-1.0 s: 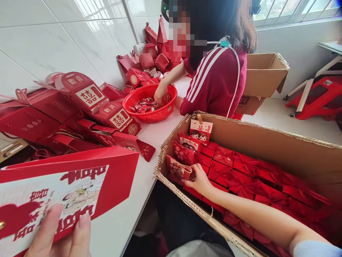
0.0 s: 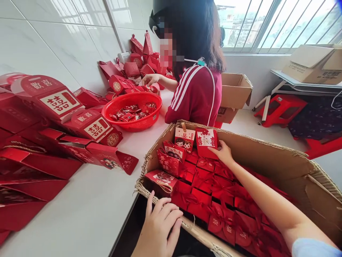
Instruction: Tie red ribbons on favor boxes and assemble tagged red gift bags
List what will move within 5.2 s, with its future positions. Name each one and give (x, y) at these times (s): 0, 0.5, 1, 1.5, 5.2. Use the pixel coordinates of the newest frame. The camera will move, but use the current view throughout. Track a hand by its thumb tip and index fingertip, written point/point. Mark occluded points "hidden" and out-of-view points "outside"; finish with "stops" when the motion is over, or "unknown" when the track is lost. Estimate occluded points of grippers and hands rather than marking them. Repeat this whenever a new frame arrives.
red gift bag with white tag: (207, 142) (199, 142) (203, 145) stops
left hand: (174, 222)/(183, 219) (176, 220)/(182, 223) (181, 221)/(184, 225) outside (235, 177)/(247, 196)
right hand: (209, 148)/(215, 143) (202, 145)/(204, 142) (204, 148)/(208, 144) (182, 155)/(188, 150) (276, 209)/(255, 163)

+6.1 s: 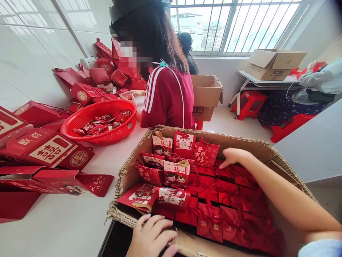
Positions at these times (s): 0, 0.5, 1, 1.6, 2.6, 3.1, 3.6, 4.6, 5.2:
red gift bag with white tag: (184, 144) (182, 146) (181, 150) (181, 151) (181, 150) (185, 148) stops
red gift bag with white tag: (173, 198) (173, 198) (173, 198) (173, 198) (173, 198) (173, 198) (173, 198) (169, 209) (170, 215)
red cartoon gift bag with cream flap: (176, 173) (176, 173) (176, 173) (176, 173) (176, 173) (173, 183) (171, 184) (175, 187) (175, 187)
red floral gift bag with gold lettering: hidden hidden (173, 170) (173, 170) (183, 167) (180, 166) (181, 168) (179, 169) (180, 166)
left hand: (174, 245)/(176, 235) (175, 250)/(178, 240) (177, 244)/(177, 240) (167, 211)/(173, 204) (172, 162)/(179, 162) (176, 162)/(176, 159) (176, 164)/(176, 162) (172, 163)/(174, 163) (165, 174)/(169, 158)
right hand: (216, 165)/(216, 155) (185, 145)/(183, 139) (183, 151)/(184, 147) (185, 152)/(183, 148) (181, 151)/(182, 146) (181, 193)/(183, 184) (180, 190)/(187, 184) (182, 214)/(179, 210) (208, 148)/(208, 143)

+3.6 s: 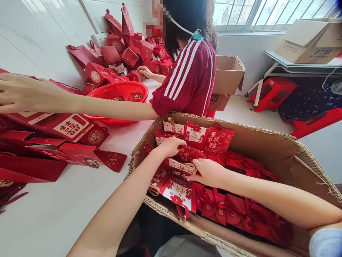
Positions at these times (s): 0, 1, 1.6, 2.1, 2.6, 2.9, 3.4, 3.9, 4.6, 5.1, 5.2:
red floral gift bag with gold lettering: (219, 140) (219, 140) (216, 141) (216, 147) (218, 145) hidden hidden hidden hidden hidden hidden
red gift bag with white tag: (179, 193) (178, 190) (180, 195) (180, 199) (179, 191) (179, 206) hidden hidden hidden hidden hidden
left hand: (185, 150)/(185, 148) (181, 149)/(183, 149) (176, 158)/(181, 142) (164, 198)/(172, 198) (164, 179)/(169, 184) (167, 198)/(170, 198) unknown
right hand: (188, 174)/(195, 170) (189, 196)/(186, 192) (220, 137)/(220, 132) (215, 143)/(215, 138) (212, 167)/(207, 163) (186, 168)/(181, 162) outside unknown

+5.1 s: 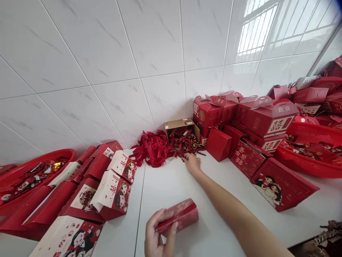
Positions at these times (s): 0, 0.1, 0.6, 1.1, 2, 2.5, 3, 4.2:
red floral gift bag with gold lettering: (178, 217) (179, 214) (176, 224) (176, 224) (182, 225) (184, 232) (187, 238) (201, 250)
red handle strap: hidden (189, 158) outside outside (197, 234) (186, 226) (192, 217) (190, 212)
left hand: (172, 219)/(161, 210) (173, 214)/(166, 207) (190, 248)/(196, 237) outside (180, 209)/(180, 200) (181, 227)/(189, 220) (181, 226)/(188, 220) (183, 210)/(185, 197)
right hand: (182, 157)/(184, 155) (183, 157)/(185, 155) outside outside (200, 230)/(196, 245) (198, 221)/(188, 230) (201, 220)/(194, 227) (198, 228)/(208, 222)

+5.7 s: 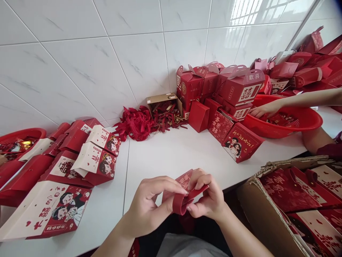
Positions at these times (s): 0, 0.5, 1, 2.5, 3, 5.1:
red floral gift bag with gold lettering: (186, 188) (183, 184) (181, 184) (190, 150) (194, 130) (194, 130)
red handle strap: (180, 203) (178, 206) (174, 209) (189, 140) (188, 139) hidden
tan handle strap: hidden hidden hidden hidden (171, 117) (165, 149)
left hand: (181, 203)/(190, 198) (178, 201)/(183, 196) (175, 198)/(178, 201) (175, 117)/(172, 117) (172, 113)/(171, 112) unknown
right hand: (185, 208)/(196, 193) (185, 197)/(196, 189) (181, 196)/(192, 190) (198, 142)/(200, 143) (197, 108)/(199, 103) (168, 114)/(170, 114)

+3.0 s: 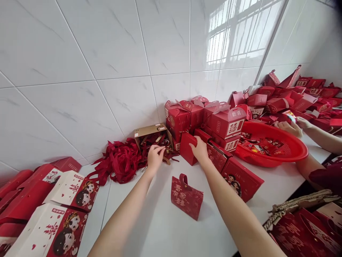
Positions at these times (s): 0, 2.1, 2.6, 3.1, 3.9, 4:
plain red gift bag: (188, 148) hidden hidden hidden outside outside
tan handle strap: (164, 151) (157, 195) stops
bunch of white and red tags: hidden hidden (163, 141) (162, 141) (149, 176) (150, 176)
right hand: (190, 142)/(192, 136) (160, 147)/(162, 146) (160, 142)/(162, 142) (158, 135)/(162, 135) (151, 166)/(152, 169) (155, 165)/(153, 170)

